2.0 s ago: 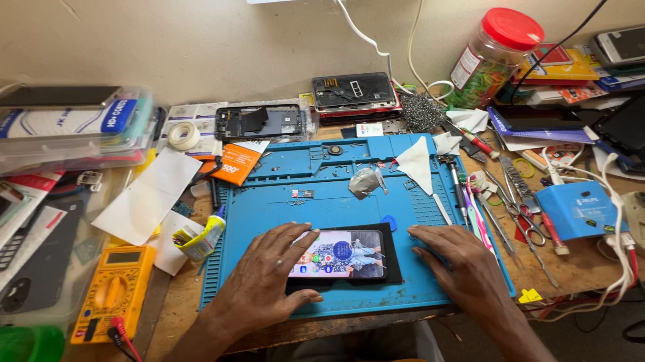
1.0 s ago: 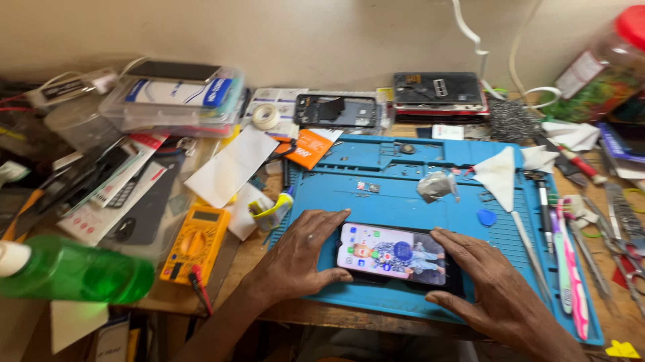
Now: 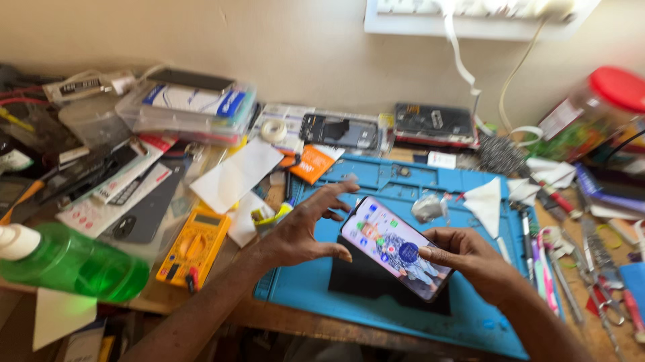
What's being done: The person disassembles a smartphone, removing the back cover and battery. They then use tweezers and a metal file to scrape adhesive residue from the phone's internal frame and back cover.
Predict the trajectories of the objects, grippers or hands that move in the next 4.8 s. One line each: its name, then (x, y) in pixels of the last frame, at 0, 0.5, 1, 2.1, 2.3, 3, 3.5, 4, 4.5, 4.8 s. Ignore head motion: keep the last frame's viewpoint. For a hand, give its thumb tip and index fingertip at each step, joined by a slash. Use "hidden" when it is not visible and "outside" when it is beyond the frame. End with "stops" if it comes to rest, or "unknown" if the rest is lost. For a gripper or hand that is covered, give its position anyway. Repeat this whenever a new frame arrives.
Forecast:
smartphone body / frame: (396, 248) (384, 209) (382, 211) (344, 220) (351, 219) (367, 211) stops
phone display panel with green back: (396, 248) (384, 209) (382, 211) hidden hidden (367, 211) stops
left hand: (348, 259)/(354, 186) (362, 197)/(374, 192) (360, 195)/(372, 192) (336, 192)/(366, 202) (342, 187)/(367, 202) (382, 220)/(368, 186) (385, 223)/(373, 185) stops
right hand: (420, 251)/(409, 251) (414, 220)/(407, 212) (442, 205)/(432, 203) (380, 223)/(378, 200) (371, 208)/(369, 180) (395, 204)/(388, 203) (395, 206)/(388, 207) stops

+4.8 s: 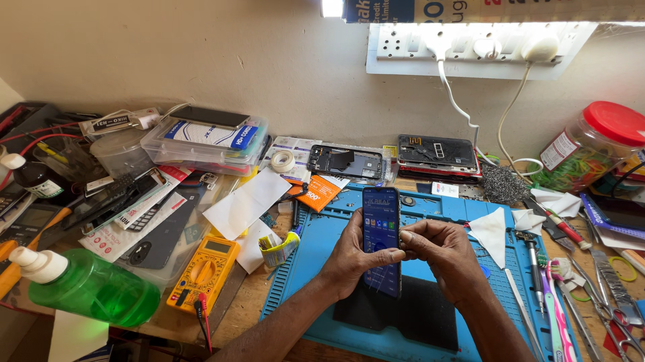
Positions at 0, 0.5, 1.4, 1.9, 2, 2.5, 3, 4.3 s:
smartphone body / frame: (381, 242) (377, 235) (386, 245) (386, 245) (387, 245) (387, 248) (388, 247) (369, 230)
white phone battery with yellow edges: hidden hidden (386, 254) (387, 254) (387, 255) (385, 259) (387, 257) (372, 239)
left hand: (399, 255)/(387, 215) (394, 247)/(378, 212) (359, 220)/(400, 224) (364, 223)/(398, 229) (365, 223)/(399, 229) (369, 225)/(403, 229) (365, 223)/(403, 225) (338, 211)/(385, 203)
right hand: (407, 237)/(401, 238) (407, 232)/(399, 230) (415, 232)/(410, 213) (411, 231)/(404, 210) (409, 231)/(403, 208) (412, 233)/(404, 209) (417, 237)/(412, 213) (389, 242)/(397, 234)

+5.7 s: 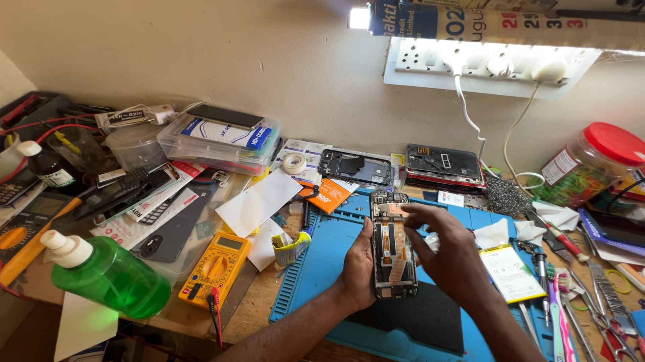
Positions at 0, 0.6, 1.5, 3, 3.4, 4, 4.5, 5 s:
smartphone body / frame: (393, 245) (391, 245) (392, 246) (517, 257) (527, 276) stops
phone display panel with green back: hidden hidden hidden (391, 234) (386, 225) (396, 265) (413, 287) (410, 294)
left hand: (366, 220)/(405, 227) (374, 224)/(404, 237) (375, 220)/(404, 230) (408, 239)/(413, 210) (379, 229)/(397, 192) (380, 218)/(389, 210) (377, 228)/(379, 224) (366, 262)/(368, 253)
right hand: (409, 235)/(409, 208) (394, 232)/(393, 205) (398, 234)/(396, 216) (517, 304)/(567, 286) (491, 304)/(532, 273) (410, 289)/(402, 281) (441, 296)/(426, 287) (435, 295)/(420, 288)

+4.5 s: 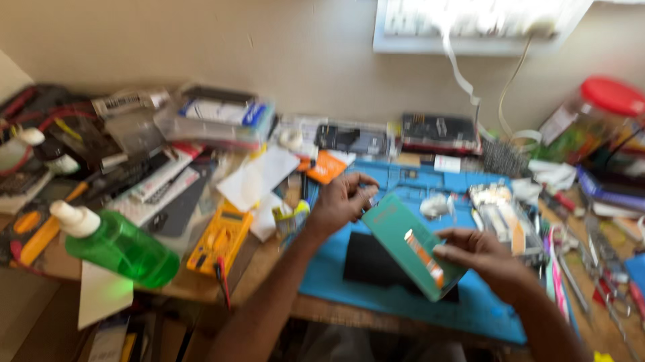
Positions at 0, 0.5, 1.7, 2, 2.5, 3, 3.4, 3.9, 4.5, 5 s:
smartphone body / frame: (502, 225) (502, 225) (502, 225) (502, 225) (541, 212) (477, 245) (428, 255) (416, 251) stops
phone display panel with green back: (413, 246) (411, 254) (261, 168) (253, 166) (266, 175) stops
left hand: (375, 190)/(378, 187) (365, 223)/(368, 215) (232, 182)/(222, 161) (228, 182)/(214, 165) (233, 179)/(229, 164) (391, 229)/(389, 185) (380, 240)/(382, 217) (369, 268)/(369, 216) (370, 270)/(360, 190) (375, 268)/(374, 208)
right hand: (440, 253)/(426, 246) (433, 252)/(419, 247) (455, 233)/(448, 223) (453, 230)/(449, 219) (507, 256)/(546, 223) (536, 265)/(488, 253) (484, 263)/(478, 239) (449, 288)/(462, 234) (508, 275)/(522, 265) (622, 271)/(624, 265)

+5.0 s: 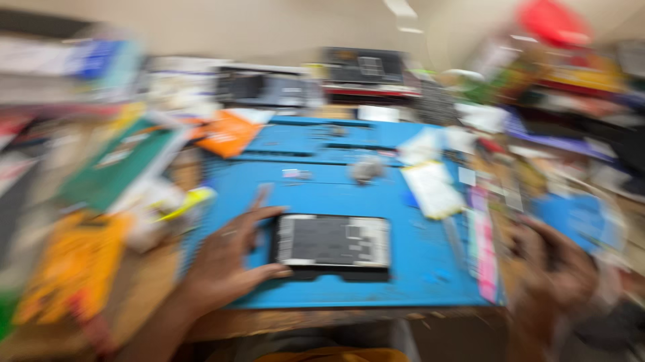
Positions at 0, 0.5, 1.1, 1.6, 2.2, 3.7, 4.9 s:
long thin metal file: hidden (551, 263) (551, 263) (448, 259) (337, 255) (327, 219) (340, 219)
left hand: (286, 277)/(278, 201) (281, 273)/(260, 179) (275, 273)/(255, 186) (287, 273)/(266, 190) (280, 281)/(278, 232) stops
right hand: (522, 239)/(523, 231) (511, 248)/(515, 237) (528, 246)/(532, 238) (482, 249)/(480, 234) (319, 227)/(317, 209) (302, 217)/(299, 206) (300, 212)/(298, 203)

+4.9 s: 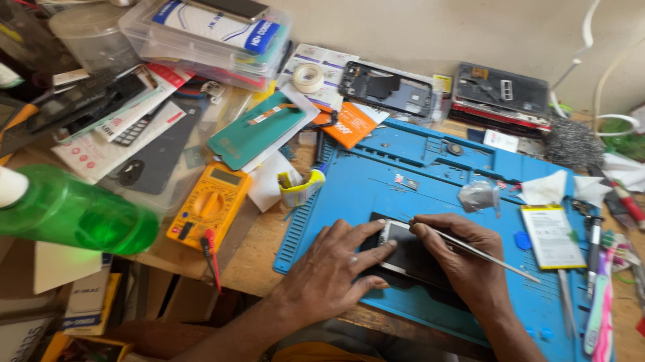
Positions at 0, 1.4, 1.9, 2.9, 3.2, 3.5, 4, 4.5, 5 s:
long thin metal file: (474, 250) hidden outside stops
metal tweezers: hidden hidden (572, 300) (514, 299) (520, 300) (520, 295) (522, 292) (519, 276) (527, 270)
left hand: (382, 289)/(390, 245) (391, 301)/(396, 234) (452, 307)/(473, 274) (453, 301)/(462, 277) (452, 302)/(459, 279) (452, 301)/(464, 277) (451, 300)/(465, 275) (447, 301)/(463, 277) (444, 298)/(459, 276)
right hand: (418, 228)/(416, 218) outside/(622, 333) (536, 288)/(540, 273) (494, 285)/(502, 263) (496, 283)/(503, 264) (495, 277)/(501, 259) (496, 274)/(502, 258) (497, 262)/(499, 251) (497, 256)/(500, 247)

